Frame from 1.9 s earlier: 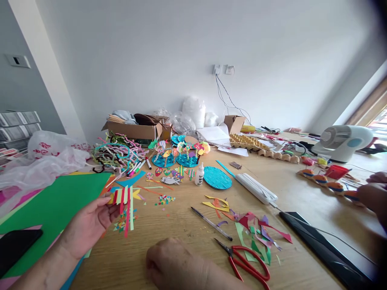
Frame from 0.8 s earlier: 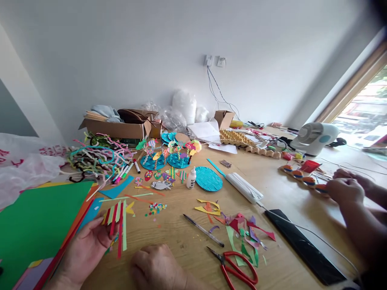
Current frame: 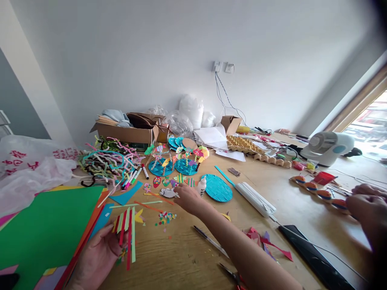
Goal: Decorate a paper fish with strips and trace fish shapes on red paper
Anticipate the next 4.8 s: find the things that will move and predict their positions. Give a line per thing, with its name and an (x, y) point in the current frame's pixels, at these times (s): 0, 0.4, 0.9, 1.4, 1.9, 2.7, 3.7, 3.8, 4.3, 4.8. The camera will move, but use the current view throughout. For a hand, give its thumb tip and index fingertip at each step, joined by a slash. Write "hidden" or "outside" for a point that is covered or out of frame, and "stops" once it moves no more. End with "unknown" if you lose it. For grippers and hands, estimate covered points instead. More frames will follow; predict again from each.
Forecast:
yellow paper fish with red and green strips: (127, 222) (129, 223) (129, 224) (126, 224) (128, 225) (141, 235) (166, 277) stops
white fish template: (168, 193) (166, 192) (166, 192) (178, 188) (190, 204) (196, 209) stops
right hand: (174, 200)/(173, 193) (168, 193)/(168, 188) (167, 192)/(168, 187) (180, 195)/(181, 189) (190, 207)/(191, 201) (154, 230)/(154, 233) (185, 243)/(181, 241) (185, 239)/(180, 237) (183, 230)/(174, 226) (178, 238)/(168, 236)

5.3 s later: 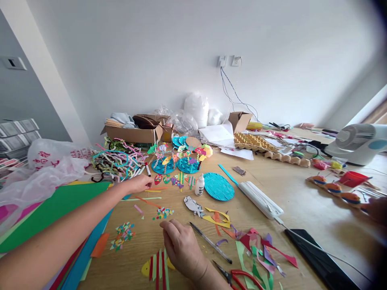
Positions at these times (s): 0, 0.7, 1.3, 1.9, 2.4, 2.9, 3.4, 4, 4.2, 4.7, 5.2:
thin orange paper strip: (156, 190) (155, 193) (152, 198) (150, 200) (149, 202) (149, 202) (149, 202) (146, 199) (146, 199) (142, 202) (142, 202)
right hand: (167, 231)/(159, 230) (166, 232)/(159, 235) (165, 234)/(159, 238) (166, 235)/(160, 238) (167, 237)/(160, 238) (166, 235)/(161, 238) (166, 235)/(160, 238) (165, 235)/(161, 240) (165, 236)/(161, 240) (166, 236)/(161, 240) (172, 228)/(164, 227)

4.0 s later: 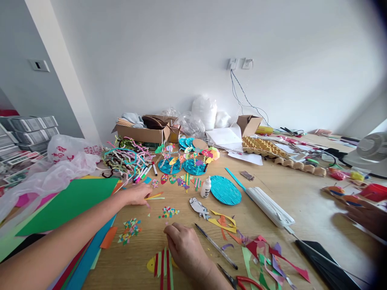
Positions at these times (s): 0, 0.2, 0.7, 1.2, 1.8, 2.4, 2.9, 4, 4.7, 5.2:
yellow paper fish with red and green strips: (162, 263) (162, 263) (162, 263) (162, 263) (162, 263) (162, 263) (164, 256) (163, 190) (171, 181) (176, 184)
left hand: (150, 201)/(151, 196) (152, 198)/(153, 193) (150, 193)/(152, 188) (157, 195)/(158, 193) (144, 245)/(146, 254) (150, 245)/(156, 250) (153, 243)/(159, 249) (159, 191)/(156, 192) (165, 177)/(167, 178) (170, 177)/(172, 178)
right hand: (171, 233)/(166, 238) (171, 234)/(166, 238) (172, 234)/(166, 238) (177, 227)/(170, 225) (183, 255)/(177, 254) (183, 255)/(177, 258) (183, 247)/(174, 246) (183, 239)/(175, 237) (180, 245)/(173, 246) (179, 246)/(173, 247)

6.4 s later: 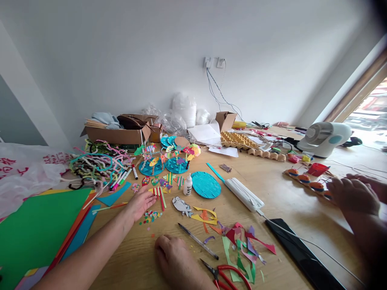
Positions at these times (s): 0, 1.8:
right hand: (162, 251)/(155, 256) (207, 279)/(197, 282)

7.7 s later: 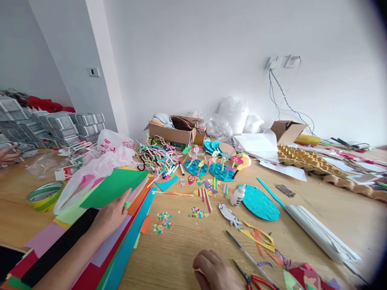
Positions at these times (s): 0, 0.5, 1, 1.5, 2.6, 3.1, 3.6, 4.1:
orange paper sheet: (139, 199) (139, 199) (139, 199) (139, 199) (136, 202) (136, 200) (132, 198) (131, 196)
left hand: (122, 206)/(130, 190) (116, 209)/(121, 187) (116, 207)/(123, 186) (113, 220)/(131, 203) (123, 209)/(129, 201) (124, 210)/(130, 202) (122, 204)/(126, 203) (122, 201)/(122, 197)
right hand: (202, 269)/(194, 274) (164, 246)/(155, 243) (126, 215)/(134, 208) (132, 218)/(137, 208) (135, 216)/(138, 204) (144, 211)/(146, 201) (135, 209)/(137, 197) (128, 206)/(134, 198)

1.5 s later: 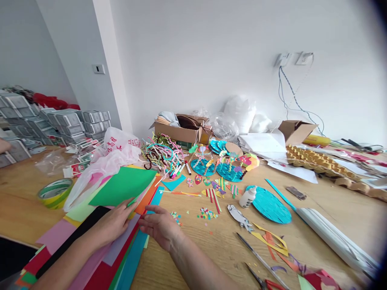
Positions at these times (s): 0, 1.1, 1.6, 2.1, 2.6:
left hand: (122, 218)/(139, 202) (132, 208)/(137, 200) (132, 209)/(138, 201) (130, 202)/(133, 201) (130, 199)/(129, 196)
right hand: (143, 218)/(146, 208) (145, 216)/(147, 204) (154, 211)/(155, 201) (145, 209)/(146, 197) (138, 206)/(143, 197)

